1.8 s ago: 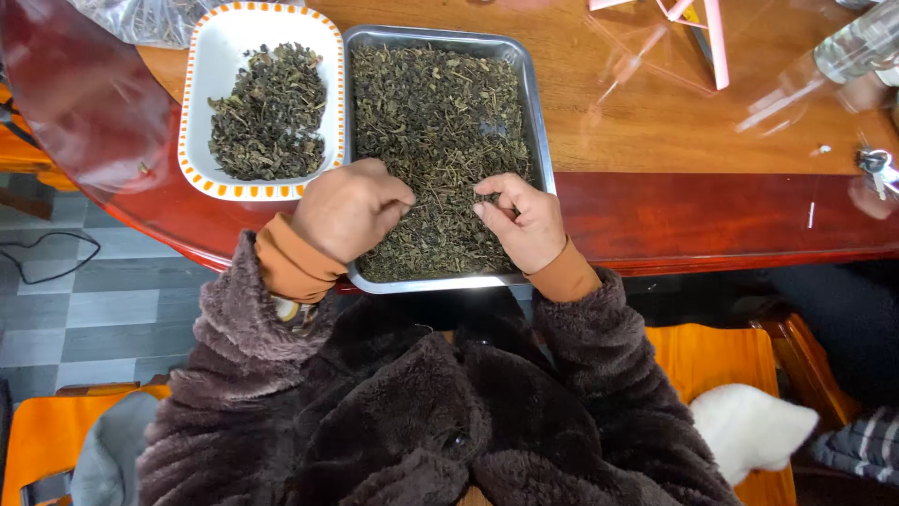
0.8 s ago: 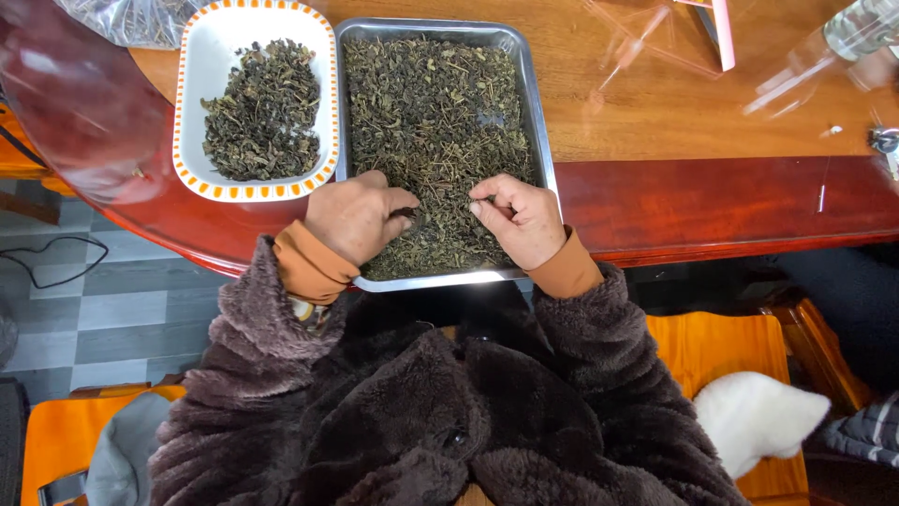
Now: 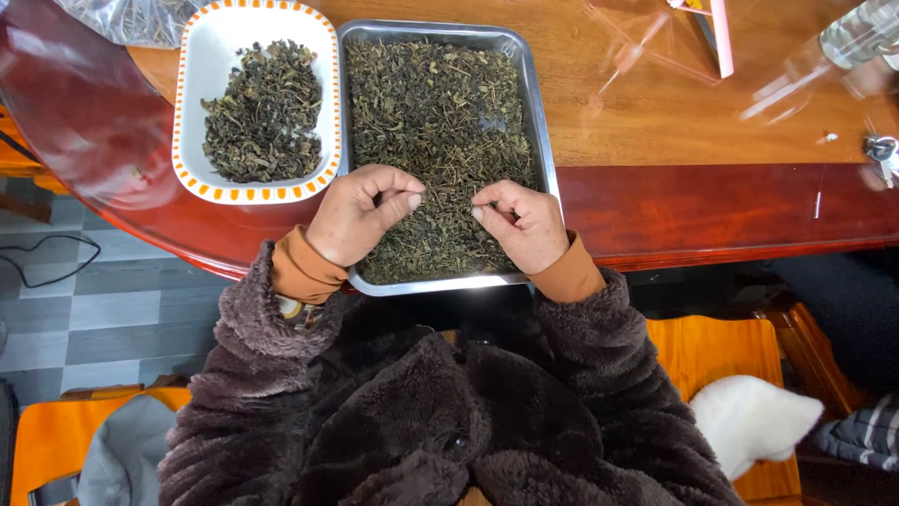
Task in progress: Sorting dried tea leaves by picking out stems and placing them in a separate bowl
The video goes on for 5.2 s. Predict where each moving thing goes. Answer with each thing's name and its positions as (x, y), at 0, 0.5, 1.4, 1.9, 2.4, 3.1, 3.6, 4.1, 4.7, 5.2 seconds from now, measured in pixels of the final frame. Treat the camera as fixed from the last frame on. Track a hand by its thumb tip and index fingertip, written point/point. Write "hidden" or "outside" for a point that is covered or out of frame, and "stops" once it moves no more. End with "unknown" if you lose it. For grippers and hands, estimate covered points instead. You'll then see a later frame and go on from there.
dark dried tea sprig: (486, 205) (470, 197) hidden hidden hidden hidden hidden hidden hidden hidden
left hand: (418, 197)/(420, 192) (417, 189)/(422, 188) (407, 194)/(424, 185) (402, 177)/(427, 169) (420, 201)/(434, 180) stops
right hand: (477, 206)/(474, 200) (467, 200)/(458, 186) (477, 215)/(472, 222) (478, 227)/(475, 217) (506, 191)/(505, 195) (484, 224)/(479, 222) (485, 235)/(478, 231) (482, 235)/(479, 227) (501, 216)/(490, 215) (481, 233)/(481, 223)

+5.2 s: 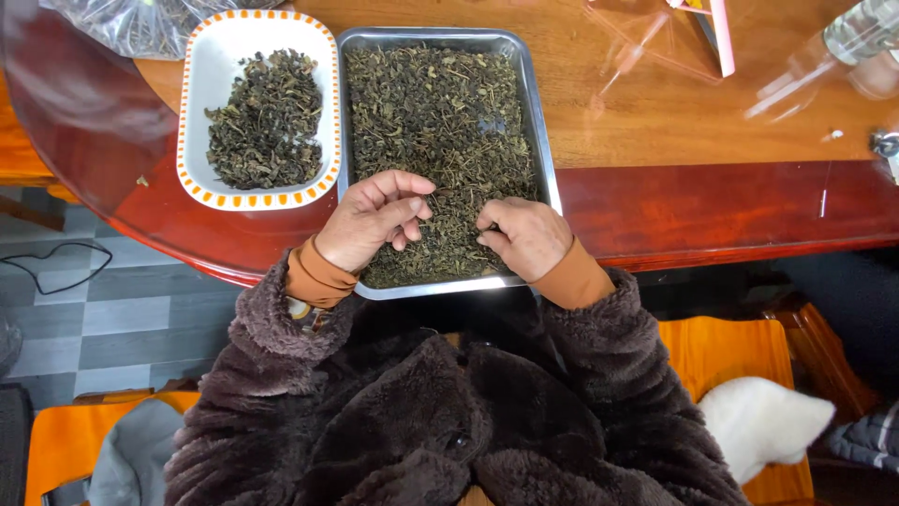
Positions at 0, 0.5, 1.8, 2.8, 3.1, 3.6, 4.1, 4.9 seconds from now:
short dried tea stem: hidden hidden hidden hidden hidden (495, 197) (491, 199) (462, 212)
left hand: (419, 202)/(431, 187) (419, 203)/(431, 187) (419, 203)/(431, 187) (418, 202)/(430, 187) (418, 202)/(430, 187) (418, 202)/(431, 188) (419, 203)/(431, 188) (452, 227)/(455, 216)
right hand: (482, 235)/(482, 225) (499, 192)/(501, 211) (479, 210)/(480, 220) (479, 251)/(470, 239) (475, 232)/(470, 232) (503, 195)/(495, 201) (499, 194)/(492, 200) (471, 205)/(466, 216)

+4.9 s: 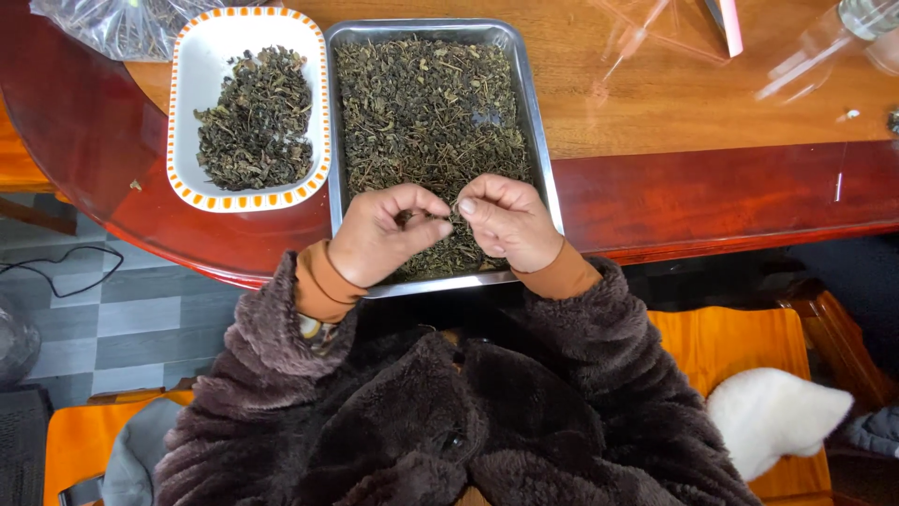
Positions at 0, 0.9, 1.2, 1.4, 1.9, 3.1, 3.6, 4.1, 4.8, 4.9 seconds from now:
small bunch of dried tea leaves: (403, 218) (375, 204) (367, 205) hidden hidden hidden hidden hidden hidden hidden
pale dried tea stem: hidden hidden hidden (423, 202) (441, 184) (428, 159) hidden hidden hidden hidden
left hand: (443, 223)/(447, 212) (389, 164)/(399, 171) (379, 170)/(397, 169) (402, 172)/(408, 162) (423, 187)/(425, 172) (409, 163)/(412, 167) (396, 156)/(408, 149) (409, 123)/(414, 116) (417, 132)/(422, 128) (425, 139)/(430, 132)
right hand: (462, 200)/(458, 212) (445, 193)/(429, 170) (441, 205)/(439, 199) (433, 204)/(428, 200) (455, 165)/(455, 174) (452, 156)/(446, 151) (462, 125)/(459, 156) (441, 125)/(428, 101) (451, 115)/(441, 116) (463, 91)/(463, 93)

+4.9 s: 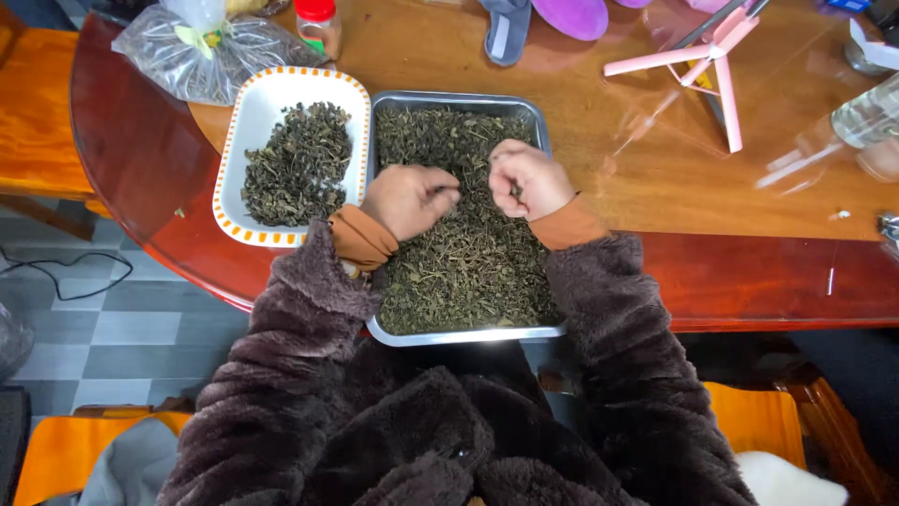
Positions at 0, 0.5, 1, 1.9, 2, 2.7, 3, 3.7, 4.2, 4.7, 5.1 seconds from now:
small bunch of dried tea leaves: hidden hidden hidden hidden (414, 191) (400, 181) (392, 168) (398, 169) hidden hidden hidden
left hand: (455, 195)/(459, 190) (452, 178)/(449, 203) (453, 190)/(457, 185) (438, 165)/(445, 173) (435, 163)/(442, 171) (415, 145)/(421, 154) (394, 132)/(410, 142) (403, 131)/(417, 143) (406, 133)/(420, 145) (409, 137)/(423, 149) (431, 151)/(435, 162)
right hand: (495, 159)/(494, 161) (495, 169)/(483, 169) (483, 191)/(478, 183) (508, 230)/(499, 220) (504, 228)/(494, 221) (497, 217)/(492, 205) (451, 199)/(440, 200) (427, 214)/(439, 214) (458, 183)/(456, 194) (467, 188)/(461, 195) (459, 211)/(454, 210)

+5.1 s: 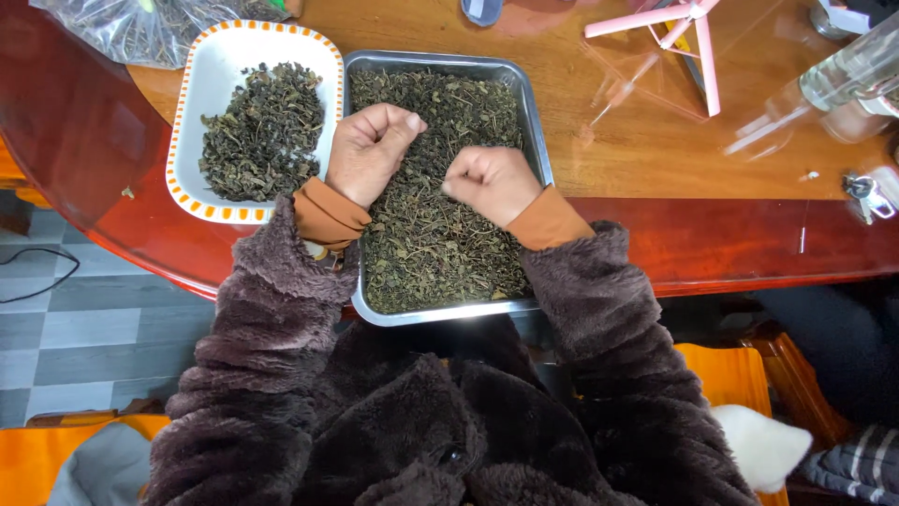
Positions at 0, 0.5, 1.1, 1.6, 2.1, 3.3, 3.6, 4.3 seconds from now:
dried tea stem with leaf: hidden (462, 178) (460, 173) (455, 166) (476, 156) hidden hidden hidden
left hand: (415, 116)/(419, 128) (430, 125)/(429, 128) (433, 132)/(432, 137) (455, 167)/(455, 162) (436, 147)/(441, 145) (437, 195)/(434, 203) (429, 169)/(422, 182) (432, 187)/(427, 185)
right hand: (446, 182)/(442, 182) (461, 186)/(459, 187) (458, 181)/(457, 176) (460, 173)/(456, 173) (486, 151)/(476, 158) (500, 177)/(495, 189) (487, 220)/(478, 222) (475, 228)/(462, 207)

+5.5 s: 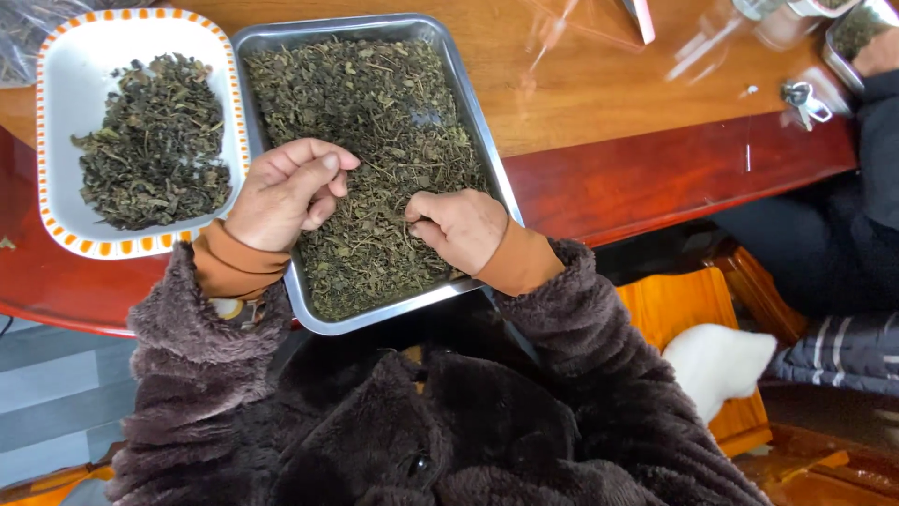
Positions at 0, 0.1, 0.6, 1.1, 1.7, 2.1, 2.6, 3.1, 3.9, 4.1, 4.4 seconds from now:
thin brown tea stem: hidden hidden hidden (372, 193) (359, 168) (355, 158) (356, 160) (358, 163) stops
left hand: (334, 158)/(353, 160) (332, 156)/(351, 158) (349, 163)/(367, 173) (368, 192)/(375, 190) (351, 177)/(356, 166) (347, 168)/(352, 158) (343, 166)/(351, 158) (351, 174)/(355, 166) stops
right hand: (416, 228)/(409, 220) (416, 225)/(411, 217) (447, 191)/(432, 182) (448, 190)/(440, 184) (378, 244)/(370, 248) (365, 253)/(362, 251) (359, 241)/(362, 240) (473, 160)/(461, 160) (420, 206)/(410, 198) (405, 231)/(397, 219) (429, 188)/(428, 203)

